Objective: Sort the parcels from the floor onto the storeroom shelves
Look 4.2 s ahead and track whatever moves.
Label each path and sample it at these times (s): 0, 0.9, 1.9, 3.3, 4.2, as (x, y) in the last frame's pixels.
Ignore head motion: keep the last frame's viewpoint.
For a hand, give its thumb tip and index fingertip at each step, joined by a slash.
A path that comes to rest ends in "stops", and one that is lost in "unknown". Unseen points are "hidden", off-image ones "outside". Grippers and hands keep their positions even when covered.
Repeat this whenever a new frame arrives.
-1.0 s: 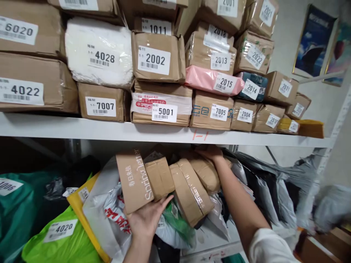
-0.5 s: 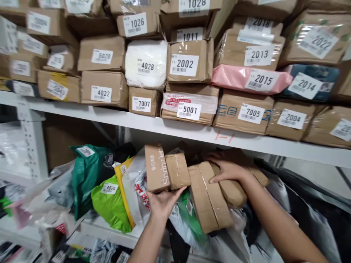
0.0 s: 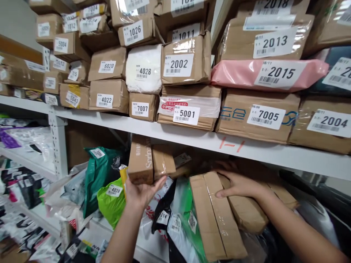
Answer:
flat brown box with taped seam: (216, 216) (215, 214) (212, 223) (223, 173) (225, 175)
worn brown taped parcel: (247, 208) (245, 207) (243, 206) (248, 196) (248, 198)
narrow brown cardboard parcel: (277, 190) (277, 190) (277, 190) (294, 190) (285, 190)
left hand: (136, 168)/(150, 166) (136, 177)/(129, 173) (217, 257)/(194, 252) (243, 178)/(234, 166) (250, 211)/(241, 188)
right hand: (220, 198)/(211, 173) (222, 199)/(212, 173) (229, 195)/(219, 175) (252, 168)/(248, 163) (283, 193)/(306, 189)

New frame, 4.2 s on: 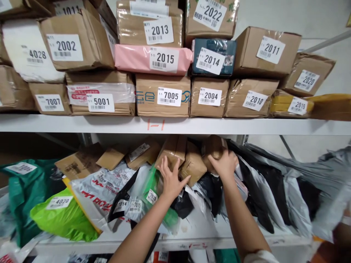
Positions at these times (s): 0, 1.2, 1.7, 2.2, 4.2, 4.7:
narrow brown cardboard parcel: (214, 152) (220, 156) stops
brown box labelled 2020: (307, 75) (307, 75) (307, 75) (309, 67) outside (283, 2)
yellow-taped box labelled 2019: (292, 105) (292, 105) (292, 105) (292, 105) (335, 87) hidden

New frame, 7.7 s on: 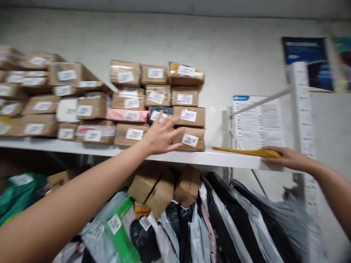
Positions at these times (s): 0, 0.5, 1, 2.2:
flat yellow envelope: hidden (223, 141) (210, 137) (204, 144)
left hand: (179, 144)/(182, 130) (192, 170)/(196, 164) (205, 188)/(205, 183) (184, 214)/(183, 204)

